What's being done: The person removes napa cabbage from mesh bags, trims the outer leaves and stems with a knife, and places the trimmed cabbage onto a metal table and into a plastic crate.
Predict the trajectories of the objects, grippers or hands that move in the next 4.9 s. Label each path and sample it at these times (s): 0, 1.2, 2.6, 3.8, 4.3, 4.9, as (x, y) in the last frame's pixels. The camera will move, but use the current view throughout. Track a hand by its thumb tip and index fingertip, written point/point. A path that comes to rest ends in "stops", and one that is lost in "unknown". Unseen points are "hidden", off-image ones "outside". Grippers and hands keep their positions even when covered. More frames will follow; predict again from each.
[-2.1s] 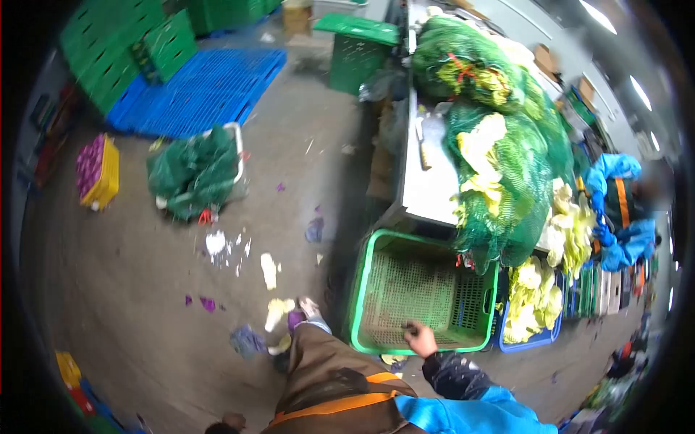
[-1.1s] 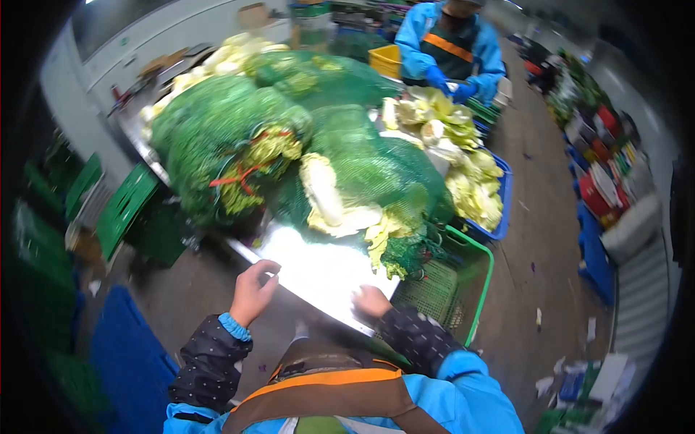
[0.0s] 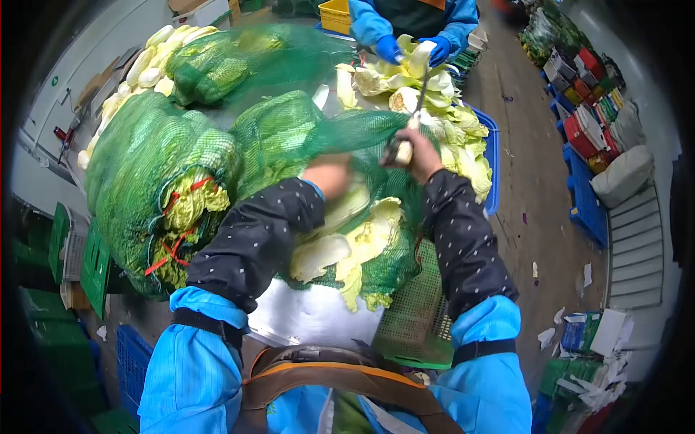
knife with wooden handle: (413, 128) (382, 175) (411, 290) (379, 324) (379, 333) (374, 309)
pale napa cabbage: (339, 206) (326, 281) (325, 314) (335, 313) (336, 318) (330, 321)
open green mesh bag: (326, 163) (311, 183) (327, 231) stops
left hand: (351, 182)/(346, 176) (340, 307)/(355, 271) (341, 350)/(343, 295) (336, 333)/(321, 291) (339, 332)/(324, 296) (294, 349)/(300, 298)
right hand: (399, 133)/(390, 140) (384, 206)/(388, 209) (386, 311)/(395, 311) (374, 339)/(381, 327) (379, 336)/(383, 324) (376, 329)/(377, 323)

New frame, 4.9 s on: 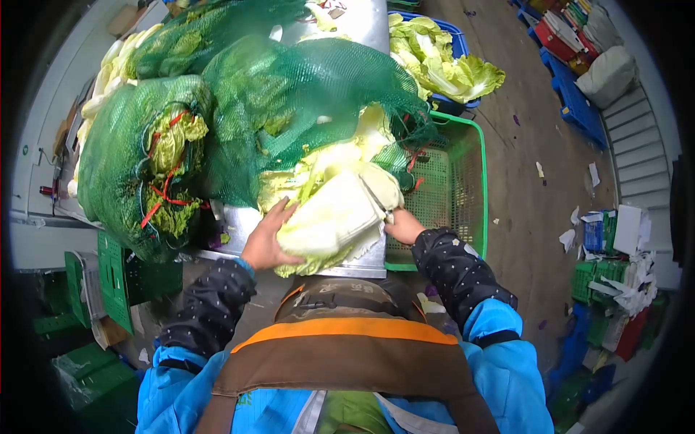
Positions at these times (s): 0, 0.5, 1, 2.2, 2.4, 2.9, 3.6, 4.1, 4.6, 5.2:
knife with wooden handle: (378, 203) (388, 190) (348, 167) (347, 152) (364, 154) (401, 165) (415, 198) (427, 227) (474, 174) (459, 185)
pale napa cabbage: (331, 217) (324, 203) (314, 202) (323, 220) (329, 213) (328, 204) (450, 145) (428, 156) (417, 178) (417, 188)
cabbage stem slice: (382, 187) (387, 184) hidden (415, 208) (415, 208) hidden hidden hidden hidden hidden
left hand: (302, 260)/(294, 199) (312, 229)/(293, 180) (293, 250)/(276, 202) (312, 192)/(315, 170) (321, 197)/(322, 171) (325, 233)/(314, 174) (388, 146)/(446, 116) (412, 201)/(387, 151) (406, 211)/(394, 172) (394, 204)/(385, 187)
right hand: (386, 224)/(386, 220) (391, 215)/(395, 212) (347, 195)/(357, 191) (323, 174)/(348, 178) (334, 168)/(360, 170) (378, 188)/(402, 172) (496, 175)/(448, 137) (445, 193)/(430, 171) (467, 191)/(444, 167) (421, 215)/(423, 186)

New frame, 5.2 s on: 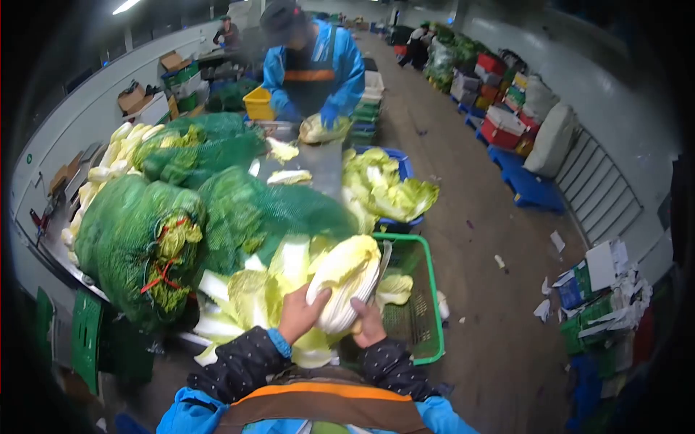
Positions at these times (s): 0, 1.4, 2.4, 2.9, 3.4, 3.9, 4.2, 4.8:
knife with wooden handle: (378, 277) (366, 320) (361, 334) (377, 325) (375, 297) (361, 338) (365, 344) (325, 331)
pale napa cabbage: (345, 282) (357, 278) (348, 287) (343, 278) (345, 282) (365, 284) (374, 291) (387, 299)
left hand: (328, 292)/(323, 283) (359, 305)/(330, 263) (330, 286)/(319, 268) (330, 258)/(346, 252) (330, 287)/(318, 268) (364, 306)/(348, 273) (359, 309)/(353, 286) (343, 257)/(321, 231)
right hand: (350, 299)/(353, 282) (356, 307)/(361, 291) (356, 311)/(354, 301) (382, 306)/(370, 296) (347, 316)/(357, 300) (366, 312)/(362, 305) (363, 325)/(366, 306) (391, 325)/(381, 304)

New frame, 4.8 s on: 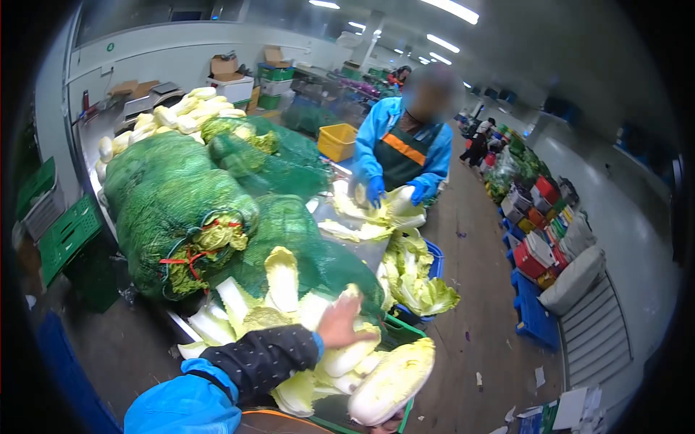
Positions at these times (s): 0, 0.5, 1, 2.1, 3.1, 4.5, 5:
knife with wooden handle: (326, 387) (303, 363) (265, 345) (349, 359) (357, 362) (286, 350) hidden
pale napa cabbage: (391, 382) (332, 319) (300, 313) (350, 335) (329, 357) (83, 213) (95, 178)
left hand: (373, 335)/(361, 303) (293, 332)/(298, 297) (258, 297)/(264, 292) (332, 334)/(326, 319) (325, 334)/(344, 309) (66, 201)/(87, 199) unknown
right hand: (386, 404)/(381, 384) (317, 338)/(320, 331) (269, 323)/(284, 319) (324, 352)/(340, 346) (318, 386)/(340, 360) (287, 333)/(283, 332) unknown

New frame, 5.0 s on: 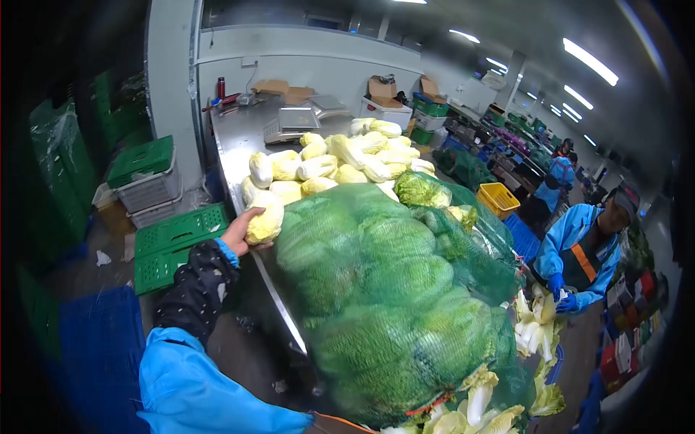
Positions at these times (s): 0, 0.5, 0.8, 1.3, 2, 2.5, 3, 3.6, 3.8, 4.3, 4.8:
knife with wooden handle: hidden hidden hidden outside (519, 428) (539, 346) (522, 351) (511, 365) (516, 366) (517, 382) (514, 368)
pale napa cabbage: (269, 247) (281, 198) (281, 198) hidden hidden hidden hidden hidden hidden hidden hidden
greenish napa cabbage: hidden hidden hidden hidden hidden hidden (506, 359) (509, 377) (511, 376) (500, 379) (495, 379)
open green mesh bag: (501, 370) (501, 370) (501, 370) (501, 370) (501, 370) (510, 361) (501, 356) (472, 357) (475, 359) (476, 361) (480, 354)
pile of loose cabbage leaves: (467, 418) (467, 418) (467, 418) outside outside stops
single cabbage leaf: (478, 396) (478, 396) (478, 396) (478, 396) (502, 373) (571, 352) stops

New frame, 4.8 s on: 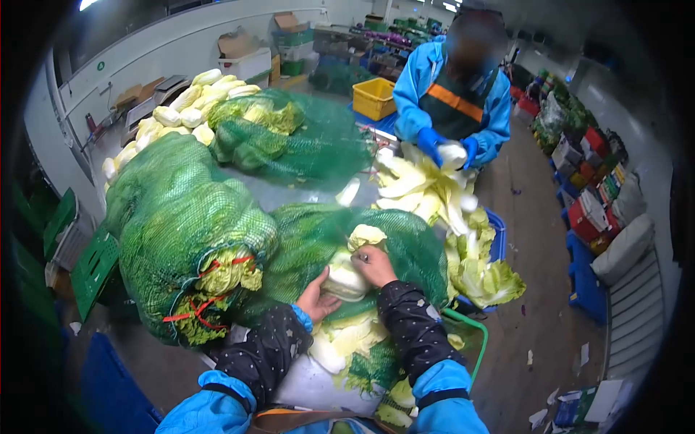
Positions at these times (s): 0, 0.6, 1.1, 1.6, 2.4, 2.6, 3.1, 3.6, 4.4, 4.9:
knife with wooden handle: (364, 256) (360, 248) (393, 378) (405, 392) (424, 385) (478, 413) (392, 398) (392, 393) (383, 396) (394, 386)
greenish napa cabbage: (345, 277) (340, 282) (330, 375) (337, 392) (336, 384) (337, 383) (352, 380) (352, 380) (348, 376) (342, 354)
open green mesh bag: (353, 250) (334, 248) (356, 268) stops
left hand: (326, 267)/(333, 280) (316, 269)/(348, 272) outside/(350, 418) (321, 404)/(332, 378) (346, 411)/(340, 364) (339, 411)/(340, 371) (341, 406)/(349, 372) (341, 406)/(350, 372) (344, 384)/(345, 345) (331, 354)/(337, 337)
right hand: (356, 258)/(358, 255) (351, 256)/(352, 254) (383, 381)/(385, 367) (375, 407)/(396, 389) (423, 380)/(427, 381) (456, 418)/(466, 411) (386, 415)/(393, 407) (381, 410)/(390, 403) (385, 410)/(390, 403) (391, 405)/(395, 400)

